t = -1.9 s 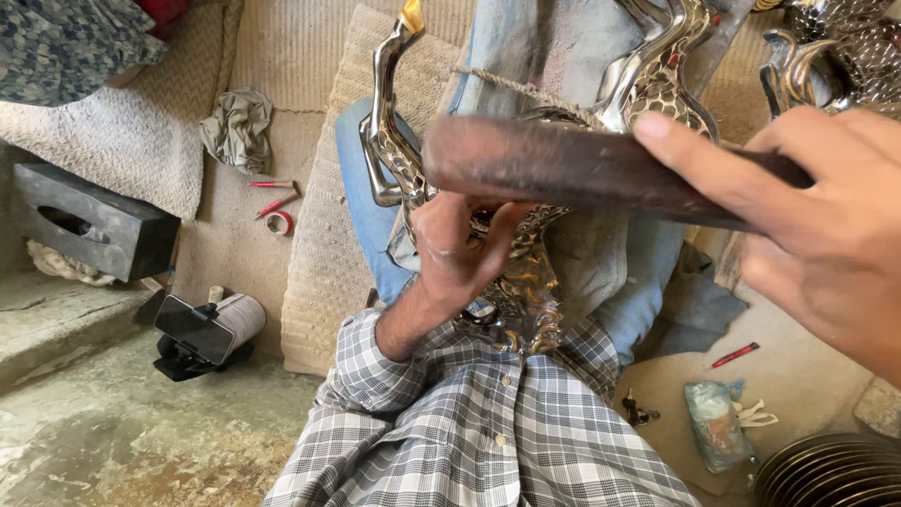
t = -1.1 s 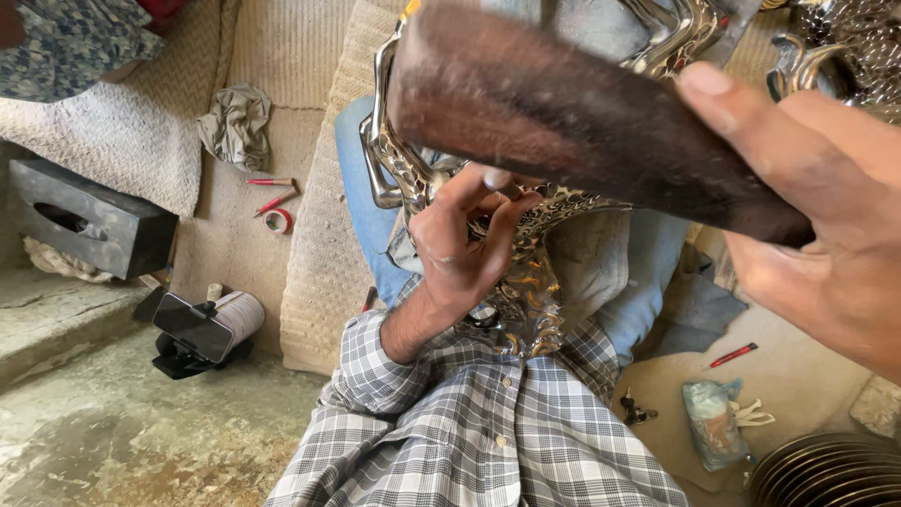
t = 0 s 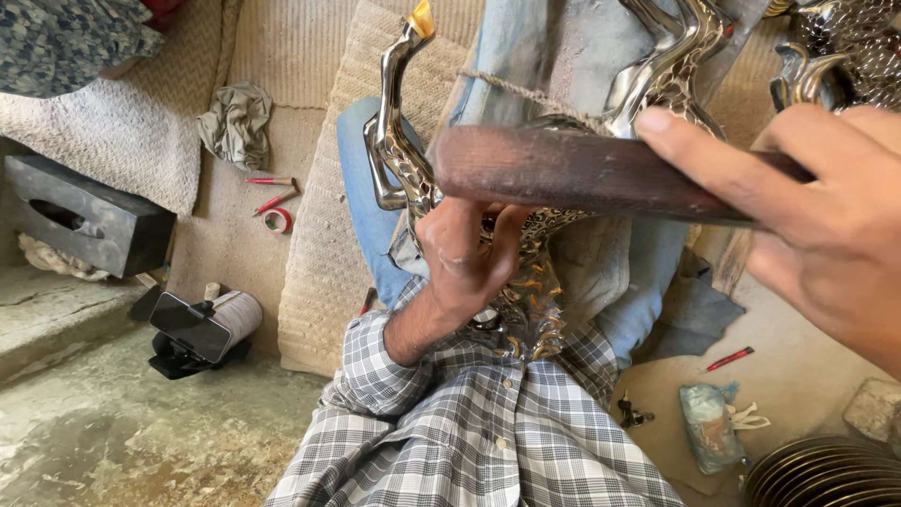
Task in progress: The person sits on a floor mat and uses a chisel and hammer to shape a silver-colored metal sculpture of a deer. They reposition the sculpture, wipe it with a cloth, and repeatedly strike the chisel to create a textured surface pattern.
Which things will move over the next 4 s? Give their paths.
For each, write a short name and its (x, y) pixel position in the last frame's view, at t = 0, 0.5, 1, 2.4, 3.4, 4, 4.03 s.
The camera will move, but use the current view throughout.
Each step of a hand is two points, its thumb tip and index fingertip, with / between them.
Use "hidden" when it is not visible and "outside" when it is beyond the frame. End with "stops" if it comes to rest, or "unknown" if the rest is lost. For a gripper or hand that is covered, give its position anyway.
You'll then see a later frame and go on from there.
dark wooden mallet: (617, 175) (634, 131) (655, 155) (578, 250) (593, 236) (601, 243) (597, 236)
steel chisel: hidden (517, 182) (503, 201) hidden hidden hidden hidden
left hand: (523, 192)/(516, 165) (526, 192)/(521, 166) (525, 215)/(513, 181) (502, 227)/(494, 223) (508, 228)/(505, 226) stops
right hand: (725, 212)/(674, 110) (751, 198)/(685, 87) (727, 236)/(740, 120) (721, 261)/(634, 228) (723, 263)/(659, 193) (736, 264)/(665, 192) (732, 265)/(671, 188)

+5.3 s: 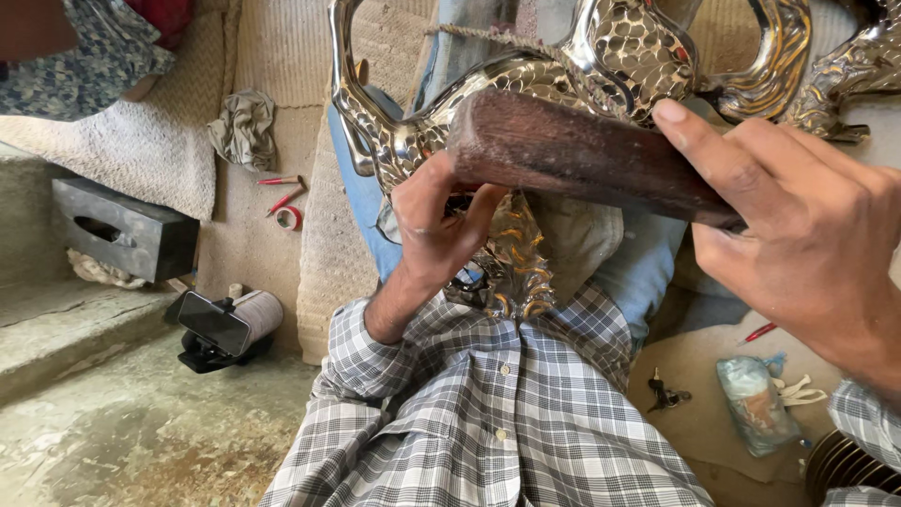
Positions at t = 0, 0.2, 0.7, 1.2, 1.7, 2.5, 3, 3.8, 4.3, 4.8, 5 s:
dark wooden mallet: (598, 158) (597, 163) (630, 150) (592, 171) (591, 160) (601, 164) (638, 144) (670, 189) (731, 263) (733, 331) (685, 264)
steel chisel: hidden hidden hidden hidden hidden hidden (502, 187) (467, 155) (599, 211) (595, 219) (592, 220)
left hand: (499, 180)/(490, 155) (501, 187)/(493, 167) (495, 200)/(482, 191) (499, 191)/(489, 186) (500, 191)/(498, 179) (501, 193)/(504, 182) (503, 194)/(494, 177) (501, 168)/(501, 137) (571, 205)/(636, 192) (560, 228)/(624, 205) (559, 228)/(625, 207)
right hand: (714, 196)/(664, 109) (724, 191)/(656, 117) (719, 194)/(652, 134) (718, 198)/(654, 125) (712, 209)/(670, 102) (709, 203)/(670, 102) (735, 192)/(740, 98) (698, 241)/(736, 187) (625, 297)/(692, 275) (629, 305)/(736, 310) (616, 295)/(703, 275)

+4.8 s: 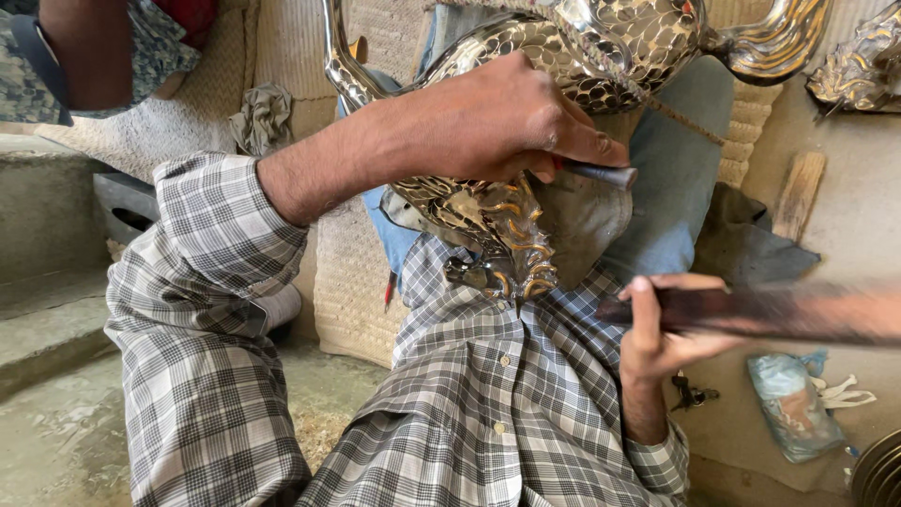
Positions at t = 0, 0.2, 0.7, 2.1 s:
dark wooden mallet: (767, 310) (710, 232) (789, 253) (778, 176)
steel chisel: (594, 172) (591, 174) (603, 148) (609, 144)
left hand: (555, 184)/(627, 153) (554, 185)/(629, 156) (562, 167)/(634, 121) (556, 147)/(640, 121)
right hand: (644, 282)/(772, 285) (630, 270)/(730, 243) (646, 266)/(775, 266) (651, 246)/(759, 190)

